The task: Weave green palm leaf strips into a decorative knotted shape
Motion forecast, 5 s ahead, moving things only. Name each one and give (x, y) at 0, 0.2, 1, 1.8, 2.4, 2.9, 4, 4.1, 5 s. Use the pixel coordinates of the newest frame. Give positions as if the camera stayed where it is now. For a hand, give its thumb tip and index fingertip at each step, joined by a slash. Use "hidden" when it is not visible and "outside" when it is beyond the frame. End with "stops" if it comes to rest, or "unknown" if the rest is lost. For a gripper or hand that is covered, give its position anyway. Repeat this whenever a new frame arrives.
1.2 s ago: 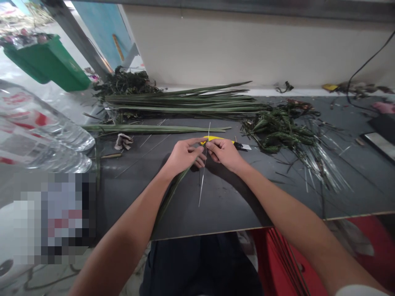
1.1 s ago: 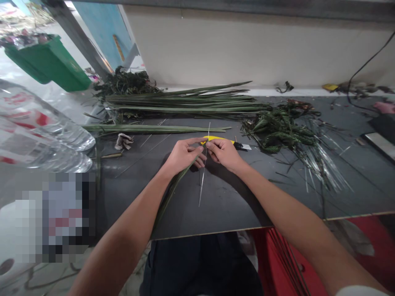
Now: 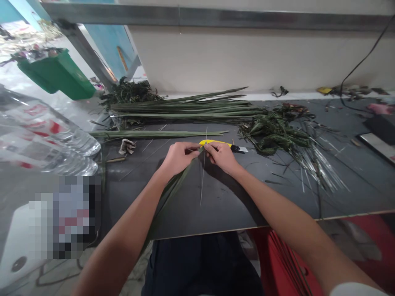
left hand: (199, 154)/(202, 148) (197, 161)/(198, 151) (195, 161)/(196, 160) (202, 150)/(202, 156) (199, 147)/(199, 150) (200, 146)/(205, 149) (177, 149)/(183, 145) (166, 153)/(172, 153) (201, 145)/(202, 146)

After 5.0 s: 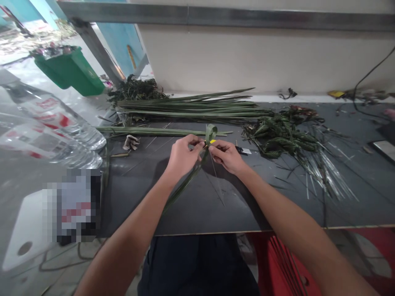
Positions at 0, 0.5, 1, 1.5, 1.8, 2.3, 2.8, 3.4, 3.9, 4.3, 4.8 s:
left hand: (204, 144)/(204, 145) (203, 145)/(205, 147) (206, 147)/(204, 146) (205, 165)/(201, 147) (205, 150)/(204, 140) (207, 147)/(207, 138) (205, 162)/(206, 148) (208, 151)/(208, 140) (208, 157)/(209, 142) (208, 153)/(209, 141) (202, 151)/(206, 151)
right hand: (209, 148)/(210, 152) (207, 148)/(210, 154) (207, 148)/(211, 154) (214, 141)/(218, 149) (210, 144)/(215, 151) (209, 144)/(213, 151) (211, 142)/(216, 148) (208, 144)/(210, 151) (210, 144)/(213, 152) (212, 142)/(214, 148) (212, 141)/(212, 146)

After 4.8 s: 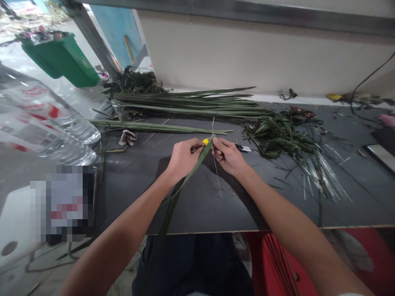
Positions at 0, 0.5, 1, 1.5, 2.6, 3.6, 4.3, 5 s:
left hand: (202, 149)/(206, 149) (199, 145)/(202, 144) (202, 141)/(205, 143) (204, 140)/(203, 146) (186, 161)/(179, 161) (210, 136)/(198, 139) (205, 144)/(208, 141) (203, 147)/(207, 133)

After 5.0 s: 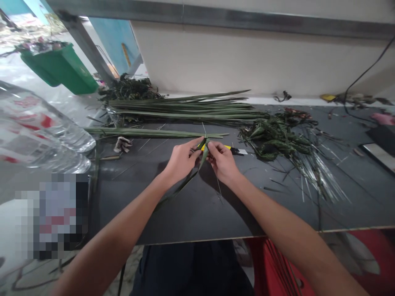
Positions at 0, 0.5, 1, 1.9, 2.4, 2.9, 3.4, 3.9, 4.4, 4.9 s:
left hand: (198, 152)/(203, 137) (200, 154)/(204, 139) (198, 154)/(203, 140) (199, 156)/(204, 143) (205, 158)/(203, 143) (202, 152)/(199, 147) (203, 154)/(202, 153) (199, 149)/(201, 151) (200, 148)/(202, 151) (197, 146)/(197, 149)
right hand: (208, 143)/(209, 146) (206, 144)/(207, 147) (204, 145)/(205, 148) (205, 145)/(207, 149) (205, 145)/(207, 148) (203, 146)/(203, 145) (203, 147)/(202, 145) stops

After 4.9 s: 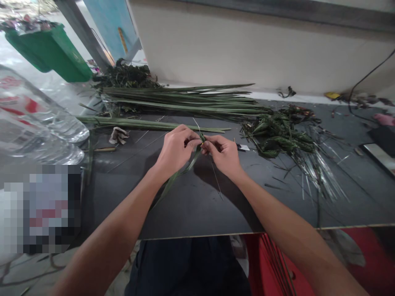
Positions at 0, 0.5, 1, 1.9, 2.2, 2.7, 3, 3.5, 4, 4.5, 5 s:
left hand: (199, 140)/(199, 143) (200, 141)/(198, 140) (201, 142)/(200, 142) (173, 169)/(167, 175) (170, 146)/(169, 143) (189, 131)/(182, 136) (207, 137)/(198, 140) (199, 147)/(206, 141) (195, 139)/(202, 137) (200, 139)/(201, 138) (204, 141)/(203, 139)
right hand: (203, 142)/(201, 140) (201, 144)/(199, 144) (200, 145)/(202, 145) (206, 143)/(207, 144) (212, 137)/(213, 140) (210, 140)/(213, 143) (209, 143)/(209, 142) (210, 137)/(211, 140) (204, 142)/(208, 146) (205, 140)/(208, 142) (205, 140)/(209, 142)

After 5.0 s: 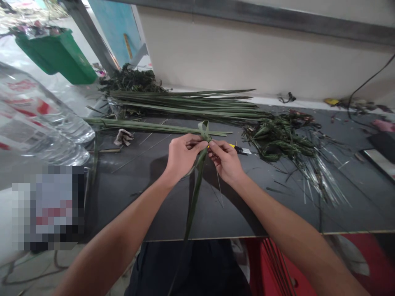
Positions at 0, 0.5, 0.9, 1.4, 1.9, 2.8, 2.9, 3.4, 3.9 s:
split green palm leaf with thin midrib: (206, 146) (203, 144) (205, 145) (210, 145) (210, 145) (209, 148) (210, 147) (213, 149) (215, 147)
left hand: (208, 143)/(206, 142) (205, 138)/(201, 138) (208, 143)/(203, 139) (210, 157)/(206, 134) (208, 149)/(208, 135) (211, 154)/(205, 134) (212, 154)/(206, 133) (214, 167)/(213, 137) (205, 153)/(210, 143)
right hand: (209, 143)/(212, 145) (207, 146)/(210, 149) (209, 144)/(211, 146) (215, 140)/(217, 145) (214, 139)/(218, 145) (211, 142)/(212, 147) (212, 141)/(213, 146) (215, 138)/(216, 142) (220, 135)/(222, 139)

